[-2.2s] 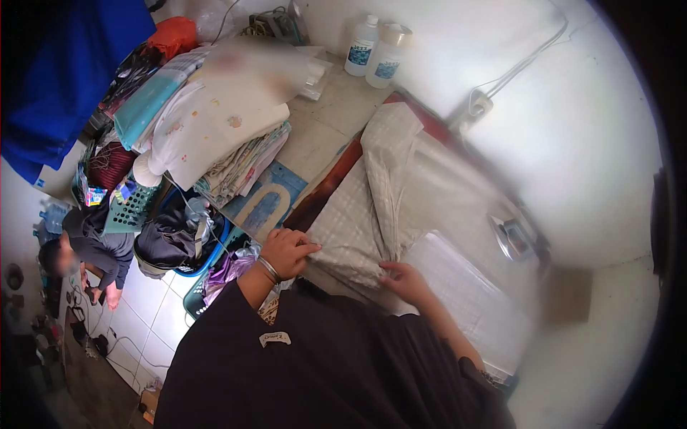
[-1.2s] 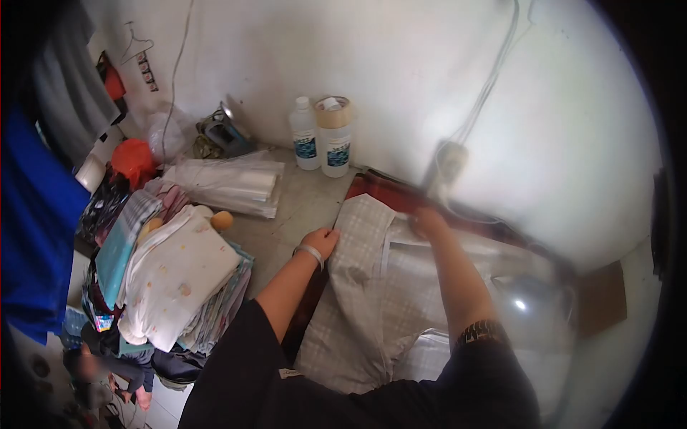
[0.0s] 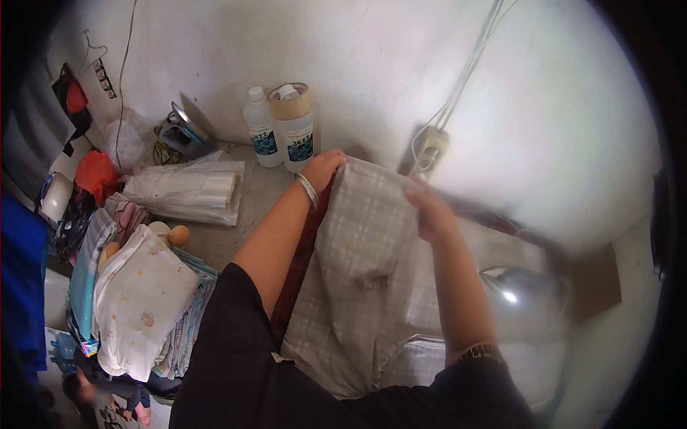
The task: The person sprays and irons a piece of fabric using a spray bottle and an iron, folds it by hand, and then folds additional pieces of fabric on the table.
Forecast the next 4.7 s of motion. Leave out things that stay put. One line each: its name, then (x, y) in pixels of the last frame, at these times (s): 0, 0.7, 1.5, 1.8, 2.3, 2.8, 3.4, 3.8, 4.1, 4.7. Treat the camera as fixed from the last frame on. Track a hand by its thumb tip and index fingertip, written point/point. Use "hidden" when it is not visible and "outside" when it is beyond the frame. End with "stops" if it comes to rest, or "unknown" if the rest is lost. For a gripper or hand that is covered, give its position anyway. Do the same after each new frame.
grey plaid fabric: (360, 273) (361, 283) (369, 280) (369, 276) (361, 286) (371, 296) (375, 313) (372, 317) (374, 325) (374, 327)
left hand: (346, 162)/(350, 165) (337, 181)/(327, 182) (377, 203)/(370, 196) (349, 168)/(344, 164) (340, 179)/(336, 177) (372, 295)/(371, 264) (380, 279)/(376, 248) (381, 287)/(376, 250) (383, 295)/(386, 268) (380, 293)/(385, 267)
right hand: (406, 194)/(403, 178) (403, 219)/(420, 195) (434, 206)/(430, 191) (427, 206)/(426, 198) (408, 208)/(413, 199) (407, 211)/(410, 194) (395, 280)/(393, 282) (404, 278)/(411, 277) (398, 270)/(406, 265) (398, 268)/(403, 264)

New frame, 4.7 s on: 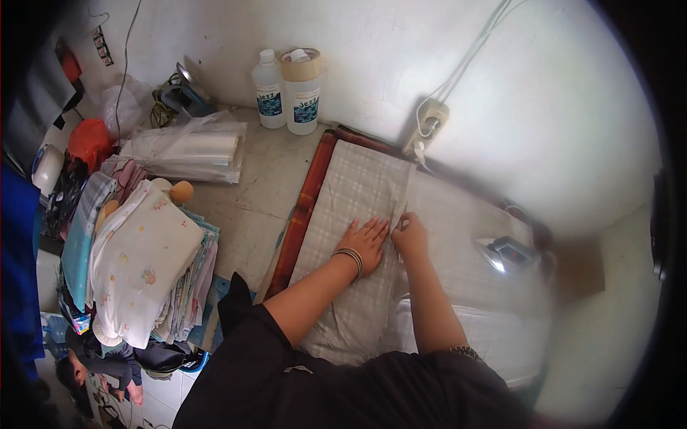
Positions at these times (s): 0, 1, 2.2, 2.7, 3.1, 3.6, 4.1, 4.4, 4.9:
left hand: (380, 251)/(385, 226) (380, 251)/(386, 226) (379, 250)/(385, 225) (380, 251)/(386, 227) (379, 250)/(386, 227) (379, 238)/(388, 225) (382, 237)/(388, 222) stops
right hand: (397, 227)/(401, 224) (396, 241)/(398, 237) (397, 232)/(400, 229) (402, 226)/(403, 218) (402, 224)/(403, 221) (396, 225)/(399, 227) (396, 223)/(398, 221) (396, 221)/(402, 220) (394, 229)/(397, 218)

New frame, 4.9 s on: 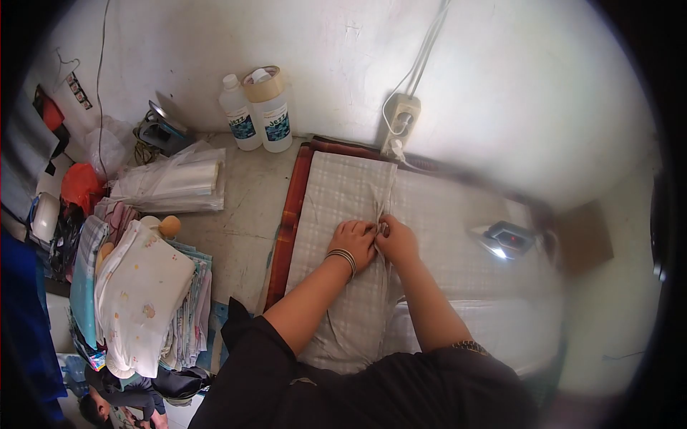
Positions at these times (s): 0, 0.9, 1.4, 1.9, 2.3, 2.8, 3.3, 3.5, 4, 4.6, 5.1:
grey plaid fabric: (369, 281) (367, 289) (373, 278) (377, 283) (374, 304) stops
grey electric iron: (506, 238) (506, 238) (506, 238) (506, 238) (506, 238) (487, 238) (312, 375) (315, 370) (323, 376) (299, 385) (308, 381)
left hand: (372, 245)/(374, 229) (381, 250)/(381, 227) (384, 244)/(383, 224) (389, 250)/(388, 225) (364, 344)/(358, 311) (388, 391)/(393, 368) (279, 383)/(273, 376) (275, 385)/(272, 384) (272, 385)/(271, 387) (251, 416)/(251, 417) (247, 418)/(249, 417)
right hand: (380, 233)/(382, 222) (383, 215)/(389, 214) (392, 195)/(395, 190) (390, 203)/(388, 196) (484, 219)/(492, 205) (487, 233)/(497, 223) (293, 377)/(295, 354) (295, 371)/(298, 352) (298, 383)/(304, 364) (280, 392)/(279, 378) (288, 388)/(288, 372)

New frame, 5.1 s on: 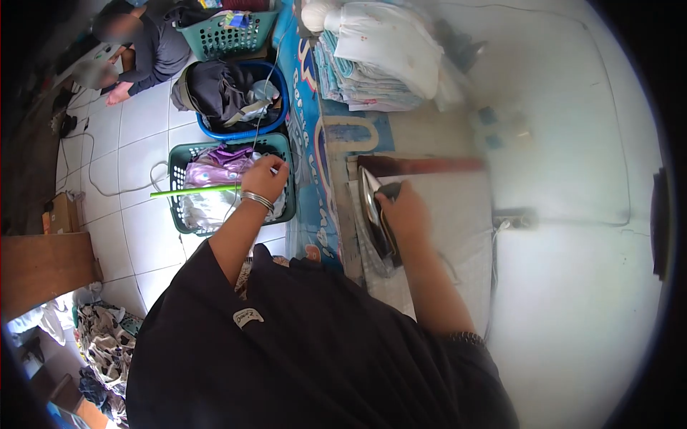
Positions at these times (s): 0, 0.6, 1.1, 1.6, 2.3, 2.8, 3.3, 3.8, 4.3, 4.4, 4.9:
grey electric iron: (380, 214) (388, 217) (418, 214) (400, 219) (426, 219) (434, 233) (446, 226) (437, 202) (470, 212) (456, 212) (469, 227)
left hand: (284, 165)/(280, 167) (327, 157)/(319, 156) (358, 186)/(354, 183) (357, 185)/(354, 181) (357, 185)/(353, 182) (366, 185)/(365, 175) (390, 216)/(400, 194) (392, 217)/(402, 195) (391, 216)/(400, 197) stops
right hand: (384, 196)/(402, 192) (395, 199)/(413, 197) (428, 197)/(441, 198) (410, 214)/(424, 207) (437, 214)/(447, 216) (445, 232)/(454, 234) (463, 215)/(470, 220) (452, 199)/(460, 195) (483, 199)/(485, 201) (473, 205)/(477, 205) (486, 219)/(490, 222)

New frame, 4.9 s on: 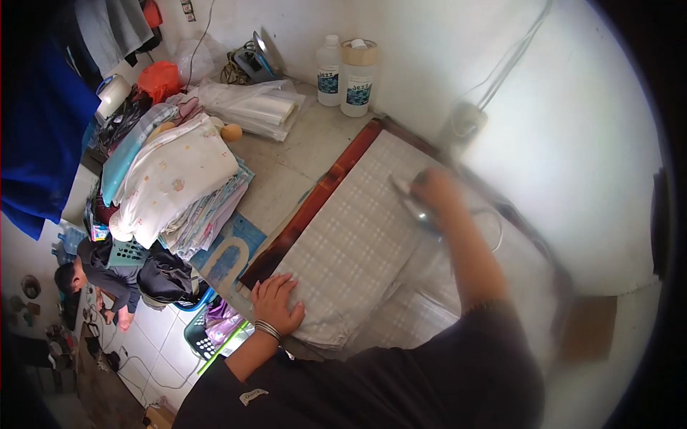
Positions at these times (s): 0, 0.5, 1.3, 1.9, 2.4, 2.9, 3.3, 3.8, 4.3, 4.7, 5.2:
grey electric iron: (416, 201) (415, 182) (389, 164) (396, 143) (433, 210) (485, 261) (498, 272) stops
spray bottle with green nozzle: hidden hidden hidden hidden hidden hidden hidden outside outside (457, 425) outside
left hand: (300, 304)/(294, 284) (300, 304)/(294, 284) (299, 303)/(293, 282) (300, 303)/(293, 283) (299, 307)/(293, 286) (313, 313)/(310, 291) (358, 335)/(365, 303) (367, 335)/(374, 311) (373, 387)/(380, 366) (290, 382)/(284, 367) (251, 304)/(248, 296)
right hand: (414, 188)/(425, 180) (408, 166)/(421, 159) (382, 147)/(394, 137) (391, 132)/(406, 128) (425, 192)/(439, 187) (499, 260)/(516, 248) (454, 420)/(458, 417) outside (455, 420)/(462, 417) (465, 427)/(470, 426) outside/(527, 428)

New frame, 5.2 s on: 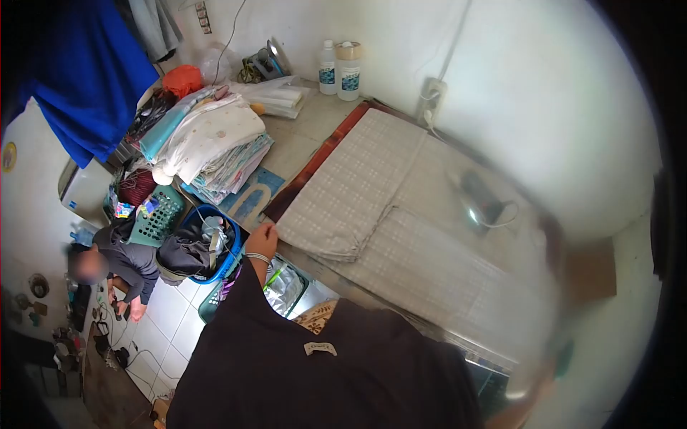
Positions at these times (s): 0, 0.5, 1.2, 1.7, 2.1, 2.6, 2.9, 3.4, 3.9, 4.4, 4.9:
grey electric iron: (478, 201) (478, 201) (478, 201) (478, 201) (478, 201) (478, 201) (478, 201) (478, 201) (467, 193) (553, 246) (612, 271)
spray bottle with green nozzle: (534, 372) (384, 229) (427, 161) (426, 208) (540, 312) (491, 405) (468, 393) hidden hidden hidden hidden
left hand: (272, 227)/(270, 224) (272, 228)/(268, 233) (271, 228)/(267, 232) (271, 228)/(267, 232) (268, 219)/(267, 221) (353, 237)/(346, 219) (367, 249)/(359, 226) (374, 257)/(368, 232) (375, 256)/(369, 235) stops
right hand: (549, 363)/(548, 362) (342, 210)/(346, 204) (399, 120)/(406, 122) (400, 165)/(403, 165) (567, 280)/(569, 274) (508, 399)/(503, 407) (466, 393)/(471, 393) (582, 253)/(580, 250) (470, 182)/(479, 179) (561, 229)/(564, 221) (624, 269)/(628, 266)

